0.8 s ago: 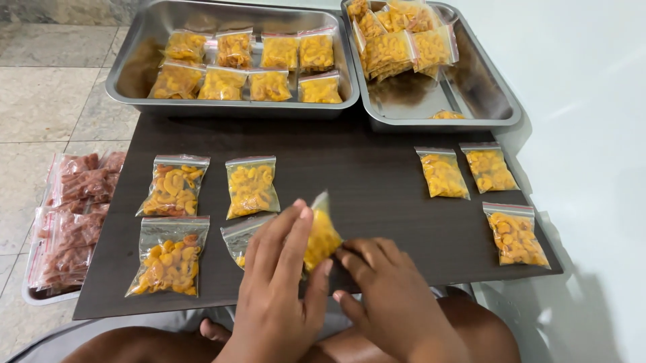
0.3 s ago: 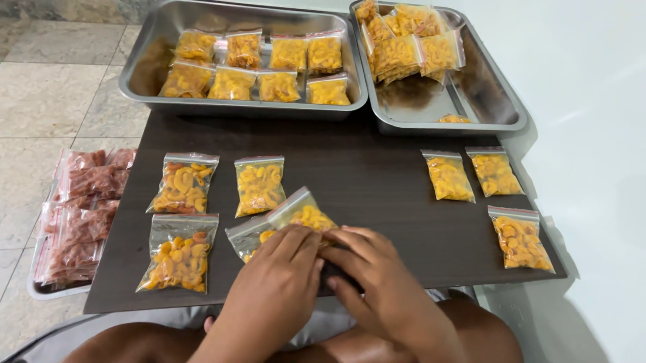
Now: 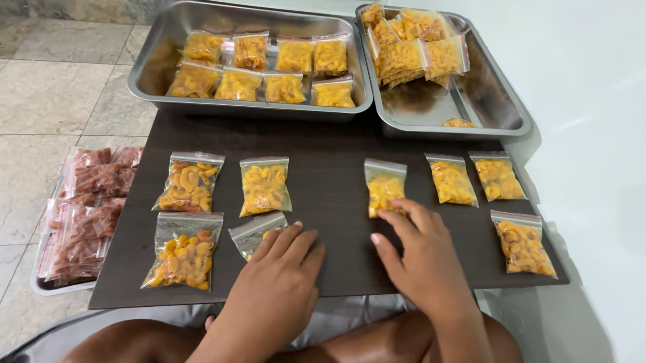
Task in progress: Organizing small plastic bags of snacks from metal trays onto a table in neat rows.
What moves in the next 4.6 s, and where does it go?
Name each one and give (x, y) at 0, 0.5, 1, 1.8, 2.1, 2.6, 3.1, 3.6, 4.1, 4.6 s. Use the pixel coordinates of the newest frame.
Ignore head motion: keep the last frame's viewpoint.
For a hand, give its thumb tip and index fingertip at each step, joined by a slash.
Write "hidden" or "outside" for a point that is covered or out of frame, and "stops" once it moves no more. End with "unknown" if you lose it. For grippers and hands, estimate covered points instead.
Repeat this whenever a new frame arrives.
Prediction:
small zip bag of yellow snacks: (385, 189) (337, 177) stops
small zip bag of orange-yellow snacks: (259, 240) (270, 243) (275, 250) stops
small zip bag of yellow snacks: (451, 180) (450, 185) (357, 261) (354, 318) (346, 276) (364, 306) (334, 249) (338, 243) stops
small zip bag of orange snacks: (523, 244) (523, 244) (523, 244) (523, 244) (523, 244) (523, 244) (523, 244) (511, 232) (466, 236) (403, 272)
left hand: (307, 282)/(319, 247) (300, 291)/(314, 287) (322, 279)/(346, 240) (348, 297)/(347, 302) (332, 275)/(314, 299) (349, 286)/(341, 290) (344, 251)/(315, 202) (366, 291)/(362, 265) (365, 282)/(355, 285) (356, 288)/(347, 218)
right hand: (378, 238)/(379, 211) (417, 214)/(462, 173) (360, 271)/(353, 267) (364, 290)/(368, 301) (360, 264)/(380, 252) (363, 284)/(357, 285) (389, 235)/(398, 200) (472, 249)/(483, 225) (457, 242)/(463, 222) (410, 284)/(403, 267)

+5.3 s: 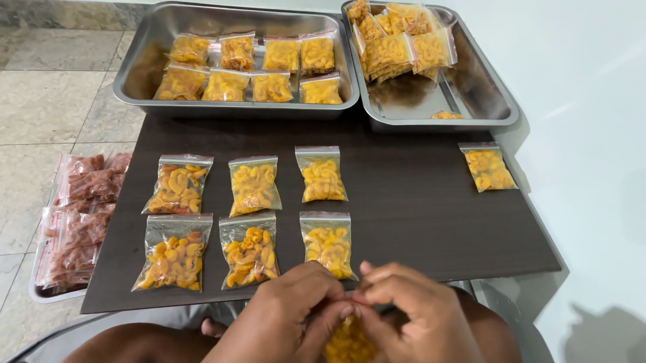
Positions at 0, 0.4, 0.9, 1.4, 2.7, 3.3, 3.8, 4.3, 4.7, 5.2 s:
small zip bag of orange snacks: (349, 336) (330, 318) (360, 308) (401, 234) (395, 194) stops
small zip bag of yellow snacks: (489, 167) (489, 167) (489, 167) (489, 167) (344, 309) (335, 323) (327, 300) (345, 322) (345, 325) (359, 302)
left hand: (348, 302)/(336, 314) (337, 279)/(299, 314) (341, 283)/(337, 291) (294, 253)/(289, 274) (337, 288)/(339, 276) (339, 306)/(324, 312) (327, 281)/(306, 312) (346, 295)/(332, 312) (346, 309)/(338, 324) (359, 313)/(339, 308)
right hand: (350, 306)/(359, 309) (345, 341)/(331, 287) (356, 288)/(352, 295) (413, 235)/(434, 201) (363, 312)/(333, 282) (364, 311)/(359, 320) (332, 335)/(334, 285) (362, 289)/(347, 300) (357, 310)/(351, 283) (383, 276)/(390, 275)

